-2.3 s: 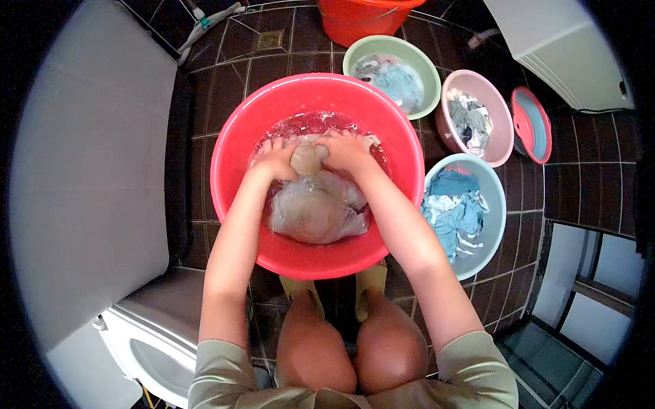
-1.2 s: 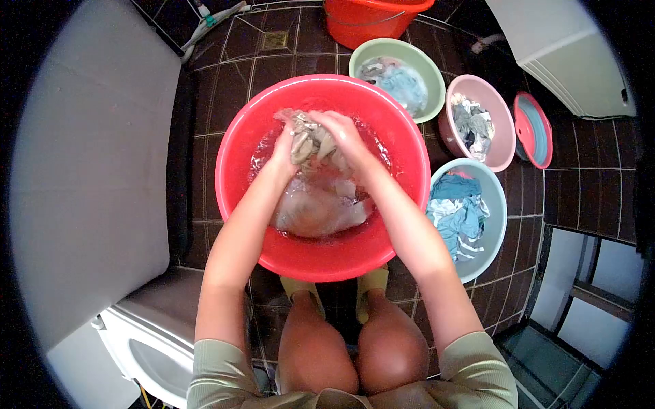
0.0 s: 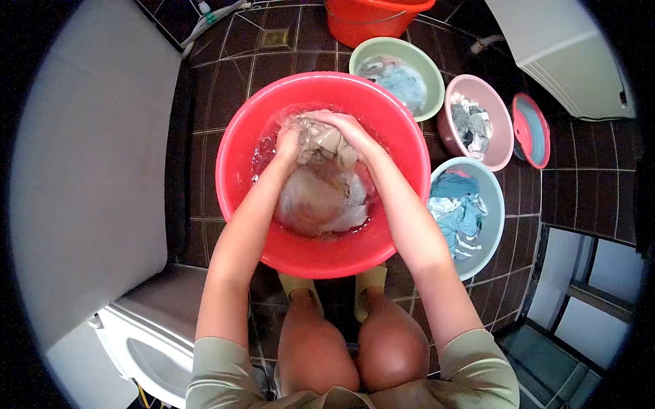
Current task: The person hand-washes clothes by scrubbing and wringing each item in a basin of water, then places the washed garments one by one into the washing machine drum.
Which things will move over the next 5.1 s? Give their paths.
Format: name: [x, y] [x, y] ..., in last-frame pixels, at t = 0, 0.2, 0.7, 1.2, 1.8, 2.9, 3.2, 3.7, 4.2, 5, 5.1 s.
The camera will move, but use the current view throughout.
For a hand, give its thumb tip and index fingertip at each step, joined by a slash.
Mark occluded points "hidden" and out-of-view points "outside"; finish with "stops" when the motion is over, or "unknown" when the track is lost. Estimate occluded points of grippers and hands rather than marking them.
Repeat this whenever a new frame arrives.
beige garment: [321, 141] [310, 156] [313, 139] [305, 132] [310, 132] [329, 163] [331, 168] [330, 186] hidden hidden hidden
left hand: [301, 126]/[307, 124] [301, 128]/[315, 129] [320, 152]/[300, 130] [312, 115]/[315, 110] [326, 178]/[318, 143] [339, 188]/[326, 140] [295, 144]/[333, 144] [311, 153]/[319, 149] [370, 220]/[371, 218] [350, 221]/[356, 210] [349, 212]/[354, 201]
right hand: [321, 113]/[309, 117] [303, 131]/[304, 134] [326, 145]/[329, 129] [311, 162]/[305, 125] [312, 133]/[311, 85] [314, 177]/[311, 143] [322, 166]/[336, 150] [310, 185]/[329, 176] [354, 166]/[341, 170] [303, 169]/[319, 184] [302, 162]/[317, 176]

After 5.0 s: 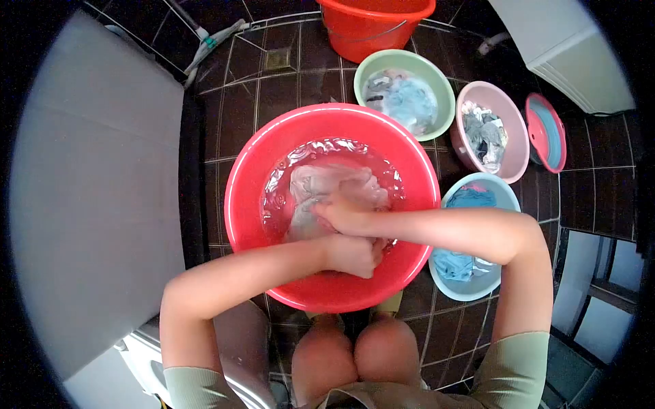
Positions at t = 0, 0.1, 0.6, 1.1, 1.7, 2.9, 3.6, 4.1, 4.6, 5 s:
left hand: [359, 257]/[365, 246] [358, 249]/[362, 238] [375, 319]/[383, 303] unknown
right hand: [310, 208]/[327, 223] [309, 199]/[325, 213] [287, 215]/[313, 249] unknown

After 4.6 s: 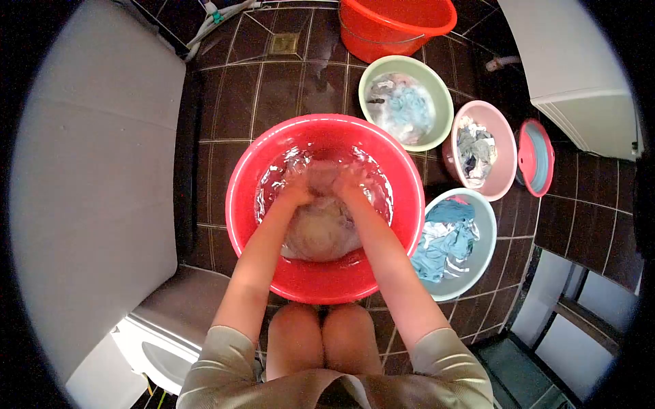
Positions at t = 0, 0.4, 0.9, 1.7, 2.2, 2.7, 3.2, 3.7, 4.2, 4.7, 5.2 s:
cream white garment: [324, 177] [327, 174] [330, 233] [331, 206] [329, 200] [312, 203] [325, 185] [295, 184] [325, 183] [315, 182] [314, 199]
left hand: [313, 199]/[308, 162] [305, 183]/[307, 168] [296, 251]/[311, 231] [303, 183]/[311, 182] [313, 188]/[318, 187] [305, 176]/[321, 181] [305, 197]/[303, 184] [286, 163]/[304, 165] [315, 183]/[302, 182] [301, 167]/[312, 168] [307, 170]/[321, 174]
right hand: [333, 181]/[343, 164] [347, 169]/[344, 164] [381, 226]/[374, 215] [337, 190]/[328, 194] [337, 182]/[333, 174] [310, 174]/[318, 175] [336, 175]/[339, 167] [293, 190]/[298, 188] [328, 162]/[337, 153] [329, 157]/[333, 163] [318, 167]/[325, 167]

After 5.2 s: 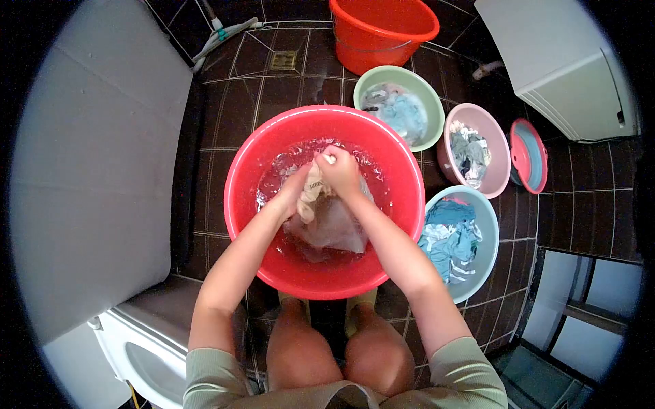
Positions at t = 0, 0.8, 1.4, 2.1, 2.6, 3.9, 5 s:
cream white garment: [313, 190] [317, 166] [315, 173] [321, 169] [311, 169] [300, 168] [336, 245]
left hand: [307, 162]/[320, 167] [302, 172]/[301, 164] [302, 171]/[302, 168] [317, 186]/[312, 168] [289, 171]/[288, 162] [308, 170]/[316, 159] [325, 230]/[332, 220]
right hand: [317, 156]/[324, 157] [329, 155]/[329, 150] [324, 153]/[319, 159] [328, 160]/[327, 146] [321, 178]/[330, 165] [321, 170]/[306, 150] [321, 242]/[330, 244]

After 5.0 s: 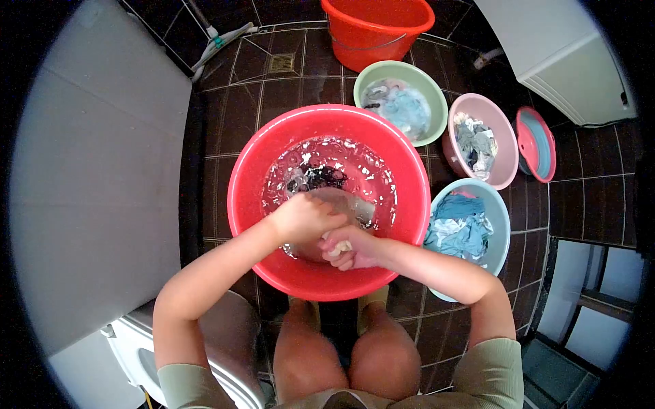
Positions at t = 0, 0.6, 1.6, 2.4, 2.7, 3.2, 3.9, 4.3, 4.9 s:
cream white garment: [339, 245] [316, 238] [334, 244] [342, 213] [322, 157] [264, 81] hidden hidden hidden
left hand: [328, 231]/[334, 220] [333, 232]/[336, 240] [336, 222]/[358, 215] [333, 203]/[338, 190] [311, 167]/[311, 137] [210, 69]/[213, 63] unknown
right hand: [323, 243]/[333, 245] [336, 227]/[317, 205] [322, 259]/[327, 254] [333, 223]/[334, 211] [329, 170]/[327, 146] [292, 96]/[310, 49] unknown

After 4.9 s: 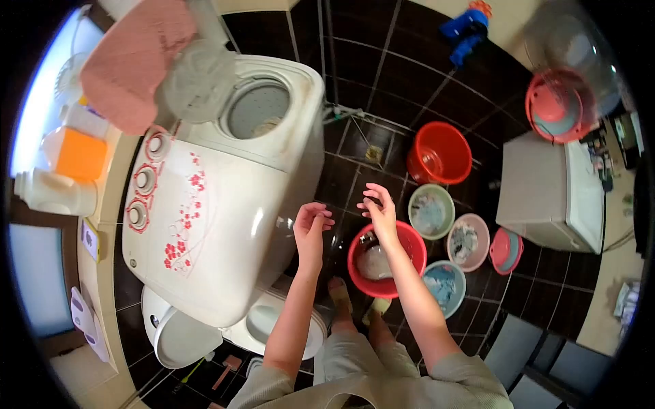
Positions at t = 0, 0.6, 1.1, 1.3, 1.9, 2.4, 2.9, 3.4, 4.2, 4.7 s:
black garment with white trim: [375, 239] [375, 239] [375, 239] [375, 239] [374, 250] [387, 253] [381, 252] [385, 246] stops
left hand: [322, 214]/[324, 208] [375, 265]/[377, 262] [377, 256]/[375, 247] [377, 257]/[375, 252] [371, 253]/[367, 246] [377, 247]/[378, 245] [377, 255]/[373, 240] [376, 238]/[380, 243] [381, 253]/[377, 242] [380, 243]/[383, 244]
right hand: [367, 200]/[369, 186] [410, 262]/[407, 257] [394, 250]/[393, 247] [384, 248]/[386, 240] [373, 252]/[373, 247] [396, 261]/[393, 259] [390, 257]/[394, 252] [395, 247]/[392, 250] [390, 253]/[393, 248] [396, 245]/[393, 243]

